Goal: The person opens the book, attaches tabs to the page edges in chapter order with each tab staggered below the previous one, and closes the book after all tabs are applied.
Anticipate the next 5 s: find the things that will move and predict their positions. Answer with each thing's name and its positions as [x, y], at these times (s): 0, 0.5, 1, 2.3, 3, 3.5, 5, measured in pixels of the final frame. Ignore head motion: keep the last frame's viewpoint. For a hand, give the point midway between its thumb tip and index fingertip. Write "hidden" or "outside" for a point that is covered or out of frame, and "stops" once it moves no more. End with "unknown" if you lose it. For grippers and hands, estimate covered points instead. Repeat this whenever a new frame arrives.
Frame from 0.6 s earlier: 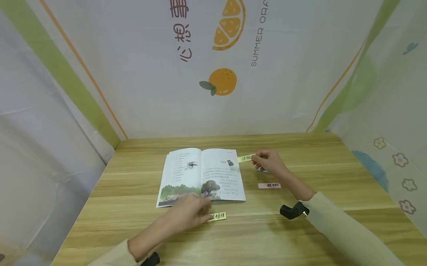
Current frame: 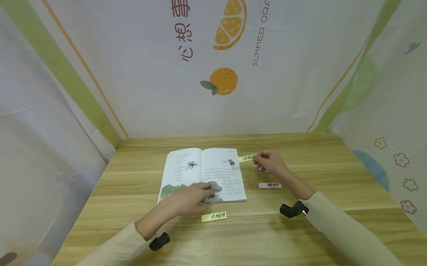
left hand: [209, 201] [213, 199] [215, 192] [230, 161] [231, 164] [221, 178] [203, 189]
right hand: [250, 159] [247, 160] [246, 160] [247, 162] [247, 162] [251, 166] [234, 196]

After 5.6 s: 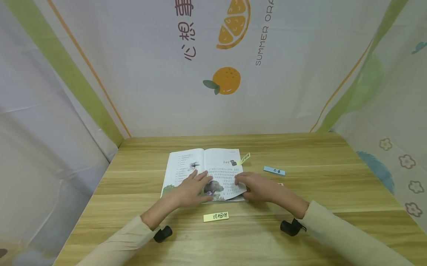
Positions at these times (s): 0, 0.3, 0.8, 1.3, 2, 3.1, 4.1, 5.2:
left hand: [209, 188] [219, 188] [216, 182] [199, 158] [196, 177] [208, 188] [221, 187] [184, 163]
right hand: [237, 191] [233, 184] [238, 175] [241, 181] [231, 195] [235, 192] [236, 181] [238, 183]

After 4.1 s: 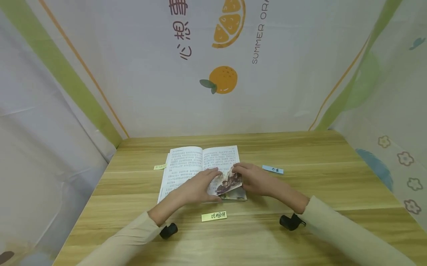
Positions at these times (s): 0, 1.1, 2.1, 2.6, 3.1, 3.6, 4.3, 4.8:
left hand: [219, 187] [181, 163] [208, 186] [207, 187] [208, 189] [217, 189] [198, 158] [179, 162]
right hand: [234, 180] [236, 182] [229, 195] [230, 194] [230, 191] [228, 183] [243, 170] [233, 183]

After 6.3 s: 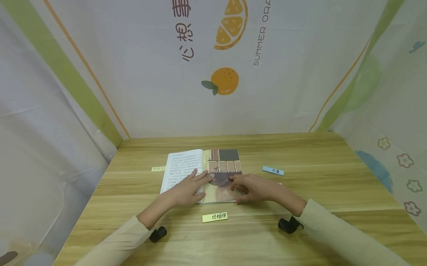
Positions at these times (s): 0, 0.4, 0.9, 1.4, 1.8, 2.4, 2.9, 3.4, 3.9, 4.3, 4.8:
left hand: [206, 186] [205, 186] [205, 186] [215, 187] [214, 184] [189, 166] [180, 169] [201, 185] [206, 188] [208, 187] [218, 191]
right hand: [230, 197] [231, 194] [233, 192] [231, 180] [232, 169] [242, 169] [234, 181] [228, 196] [231, 198] [231, 193] [233, 189]

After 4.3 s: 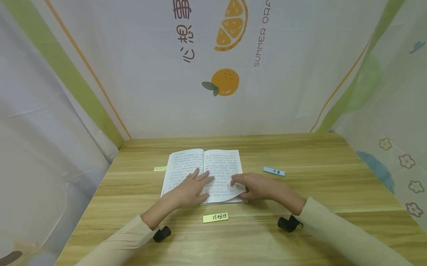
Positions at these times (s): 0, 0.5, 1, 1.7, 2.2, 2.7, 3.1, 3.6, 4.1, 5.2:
left hand: [209, 187] [219, 191] [215, 186] [210, 181] [190, 168] [184, 175] [197, 189] [209, 191] [210, 190] [208, 164]
right hand: [232, 194] [234, 189] [241, 178] [244, 179] [246, 180] [255, 171] [269, 168] [274, 171] [273, 172] [219, 189]

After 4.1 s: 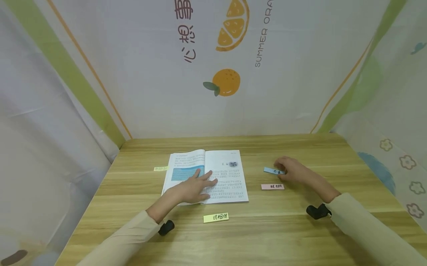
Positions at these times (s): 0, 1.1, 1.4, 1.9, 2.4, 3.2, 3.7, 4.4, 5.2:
left hand: [210, 189] [208, 164] [210, 157] [210, 151] [211, 162] [213, 189] [209, 187] [209, 177] [205, 181]
right hand: [274, 172] [219, 189] [218, 195] [220, 194] [220, 194] [220, 195] [235, 183] [276, 164] [276, 173]

